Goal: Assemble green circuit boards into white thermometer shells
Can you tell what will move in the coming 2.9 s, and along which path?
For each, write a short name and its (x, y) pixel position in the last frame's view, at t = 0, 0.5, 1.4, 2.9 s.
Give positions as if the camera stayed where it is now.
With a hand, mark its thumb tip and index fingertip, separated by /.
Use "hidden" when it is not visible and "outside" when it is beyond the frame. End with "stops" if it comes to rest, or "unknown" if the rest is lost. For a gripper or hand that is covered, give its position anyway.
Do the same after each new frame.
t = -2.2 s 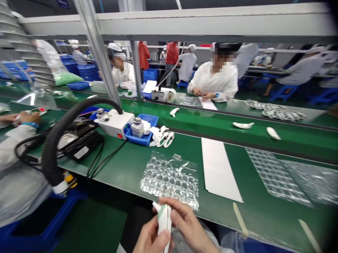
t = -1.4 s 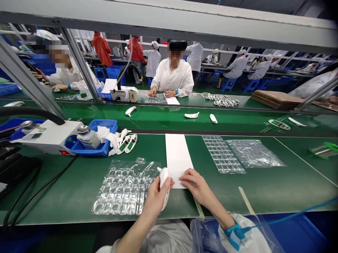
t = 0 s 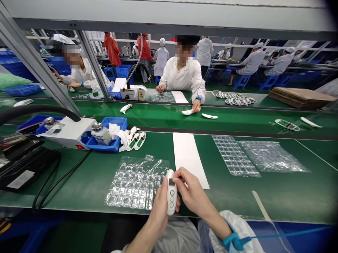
assembled white thermometer: (171, 193) (170, 192) (175, 150) (166, 110)
left hand: (165, 176)/(177, 191) (173, 182)/(176, 186) (152, 161)/(153, 156) (107, 169)/(109, 166)
right hand: (176, 177)/(176, 184) (174, 177)/(173, 183) (183, 143)/(182, 143) (202, 142)/(201, 142)

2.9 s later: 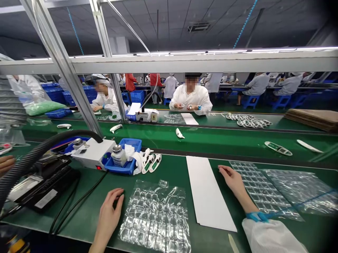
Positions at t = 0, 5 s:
white thermometer body with green circuit board: (278, 148) (224, 135)
white thermometer front shell: (309, 146) (224, 129)
right hand: (220, 169)/(218, 168) (224, 141)/(226, 142)

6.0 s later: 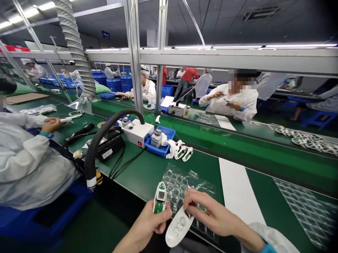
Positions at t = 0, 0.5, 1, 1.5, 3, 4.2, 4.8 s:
white thermometer body with green circuit board: (160, 200) (167, 223) (171, 191) (185, 188) (161, 203) (150, 192) (155, 198)
white thermometer front shell: (180, 226) (180, 245) (182, 222) (159, 205) (188, 225) (164, 197) (170, 203)
small clear display window: hidden hidden hidden hidden hidden (190, 174) (171, 190)
left hand: (174, 209)/(169, 212) (181, 240)/(174, 231) (184, 220)/(177, 219) (166, 206)/(167, 206) (167, 207)/(155, 186) (164, 196)/(163, 200) (169, 202)/(167, 207)
right hand: (189, 204)/(188, 213) (172, 209)/(165, 213) (187, 185)/(186, 192) (198, 176)/(192, 180) (193, 200)/(192, 206) (191, 176)/(191, 181) (176, 186)/(176, 193)

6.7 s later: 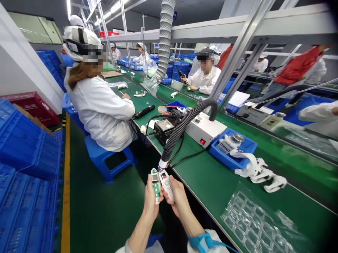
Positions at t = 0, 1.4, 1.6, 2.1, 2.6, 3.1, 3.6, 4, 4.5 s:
white thermometer body with green circuit board: (155, 186) (193, 230) (199, 234) outside outside outside outside outside outside
white thermometer front shell: (166, 186) outside outside outside outside outside outside outside outside
left hand: (153, 174)/(162, 180) (187, 209)/(197, 216) (191, 212)/(199, 213) (239, 249)/(228, 232) outside/(255, 247) outside outside outside outside
right hand: (169, 173)/(163, 179) (224, 244)/(208, 243) (231, 249)/(213, 243) outside/(229, 240) outside/(247, 252) outside outside outside outside

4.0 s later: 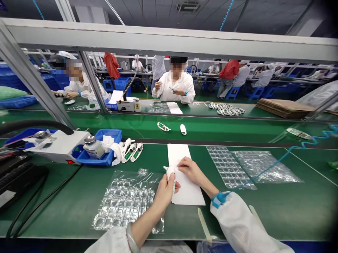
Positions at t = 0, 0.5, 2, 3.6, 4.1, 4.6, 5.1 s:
white thermometer body with green circuit board: (171, 179) (169, 185) (155, 200) (149, 125) stops
white thermometer front shell: (174, 181) (170, 185) (155, 200) (149, 125) stops
white thermometer body with green circuit board: (163, 127) (163, 127) (163, 127) (128, 125) (82, 201) (97, 244) (88, 250)
white thermometer front shell: (183, 129) (183, 129) (183, 129) (132, 127) (111, 207) outside outside
left hand: (175, 171)/(176, 179) (165, 171)/(176, 184) (155, 188)/(164, 200) unknown
right hand: (180, 167)/(178, 168) (182, 166)/(183, 170) (157, 189)/(156, 179) (130, 129)/(131, 131) (129, 191)/(114, 204) (127, 230)/(127, 224) (112, 225)/(112, 237)

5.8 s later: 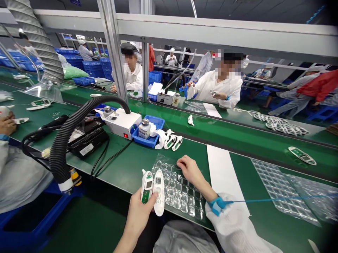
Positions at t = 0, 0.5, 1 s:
white thermometer front shell: (159, 193) (154, 187) (156, 192)
right hand: (179, 162)/(177, 166) (173, 166)/(173, 171) (164, 176)/(166, 183)

